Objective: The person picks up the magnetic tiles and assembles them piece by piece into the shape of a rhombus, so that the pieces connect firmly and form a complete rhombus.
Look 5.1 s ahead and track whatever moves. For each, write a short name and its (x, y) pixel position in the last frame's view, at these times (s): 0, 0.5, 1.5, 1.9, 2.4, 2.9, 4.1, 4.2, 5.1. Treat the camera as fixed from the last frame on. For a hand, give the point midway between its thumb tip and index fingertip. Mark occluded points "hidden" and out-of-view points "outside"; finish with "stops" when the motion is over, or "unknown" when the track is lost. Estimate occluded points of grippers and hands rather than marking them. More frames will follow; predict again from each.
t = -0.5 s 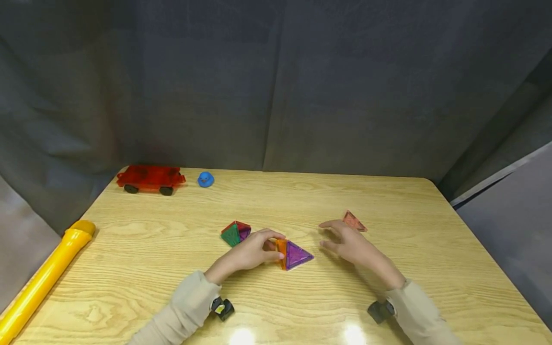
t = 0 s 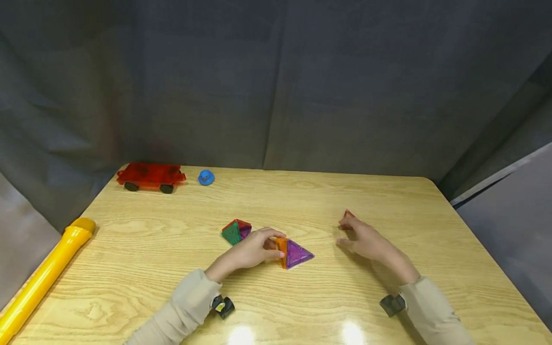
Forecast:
pink triangular magnetic tile: (347, 218) (337, 228) (338, 230) (338, 231) (331, 232) (318, 236) (306, 241) (306, 241) (306, 246)
left hand: (293, 242) (293, 243) (293, 243) (292, 243) (293, 242) (295, 241) (298, 238) (299, 239) (304, 241)
right hand: (344, 230) (340, 239) (346, 229) (346, 230) (343, 229) (332, 235) (316, 237) (315, 237) (307, 242)

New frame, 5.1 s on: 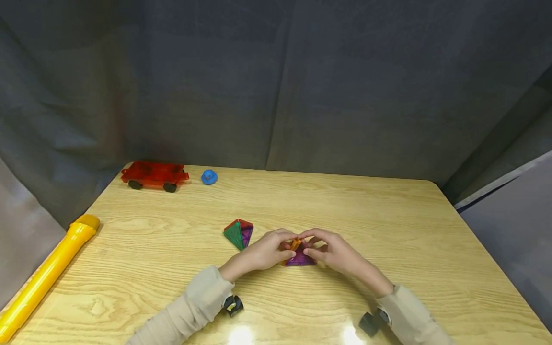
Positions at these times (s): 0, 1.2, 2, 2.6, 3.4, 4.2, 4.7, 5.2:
pink triangular magnetic tile: (308, 247) (307, 256) (305, 255) (304, 247) (299, 243) (298, 242) (294, 242) (292, 244)
joined orange and purple magnetic tiles: (298, 254) (300, 254) (299, 252) (298, 245) (293, 239) (292, 238) (291, 235) (290, 234)
green, red and purple magnetic tile pyramid: (239, 233) (239, 233) (240, 234) (260, 242) (276, 243) stops
left hand: (306, 242) (287, 215) (252, 227) (272, 235) (287, 235) stops
right hand: (308, 243) (314, 249) (309, 248) (308, 240) (302, 236) (301, 235) (298, 234) (295, 233)

